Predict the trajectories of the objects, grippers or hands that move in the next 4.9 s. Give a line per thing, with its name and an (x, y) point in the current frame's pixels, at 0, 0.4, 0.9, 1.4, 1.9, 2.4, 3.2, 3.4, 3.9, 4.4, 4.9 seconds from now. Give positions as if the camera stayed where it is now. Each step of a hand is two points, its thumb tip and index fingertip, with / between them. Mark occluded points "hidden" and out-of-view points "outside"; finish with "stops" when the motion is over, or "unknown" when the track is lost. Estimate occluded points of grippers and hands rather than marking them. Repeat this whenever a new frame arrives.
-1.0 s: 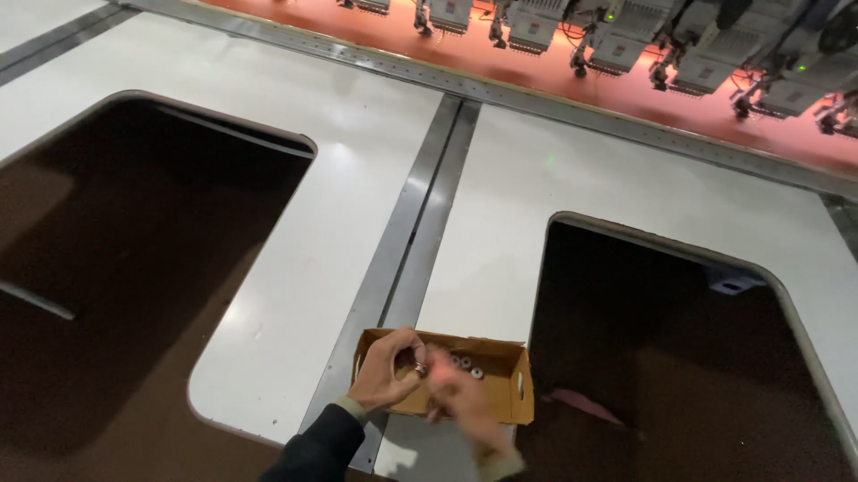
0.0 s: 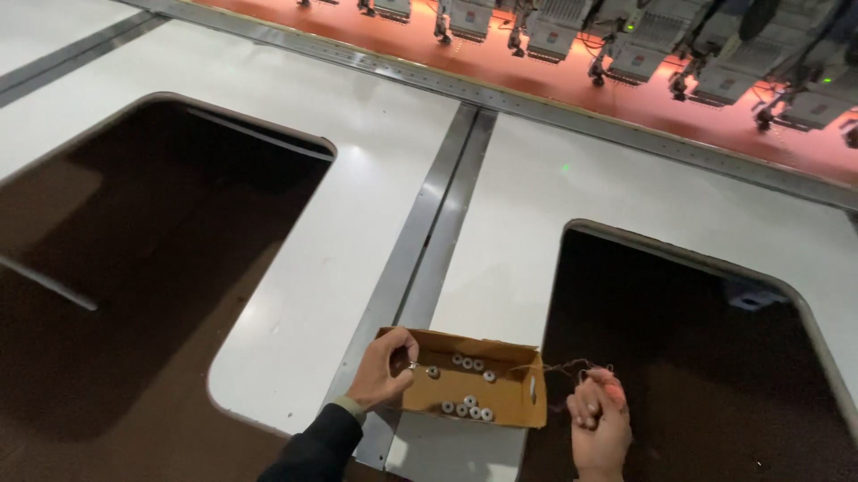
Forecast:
open cardboard box of bobbins: (460, 378) (460, 378) (460, 378) (460, 378) (470, 392) outside outside outside outside outside hidden
pink thread bundle: (610, 390) (518, 374) (473, 360) (487, 375) (503, 415) outside outside hidden hidden hidden hidden
small metal bobbin: (413, 366) (379, 387) (379, 387) (379, 387) (395, 385) outside outside outside outside outside outside
left hand: (410, 371)/(410, 363) (459, 382)/(469, 357) (467, 364)/(462, 367) (470, 385)/(476, 358) (418, 424)/(433, 424) outside outside outside outside outside outside
right hand: (595, 385)/(587, 377) (518, 381)/(502, 370) (508, 392)/(508, 372) (481, 374)/(487, 359) (500, 424)/(502, 399) outside outside outside outside outside outside

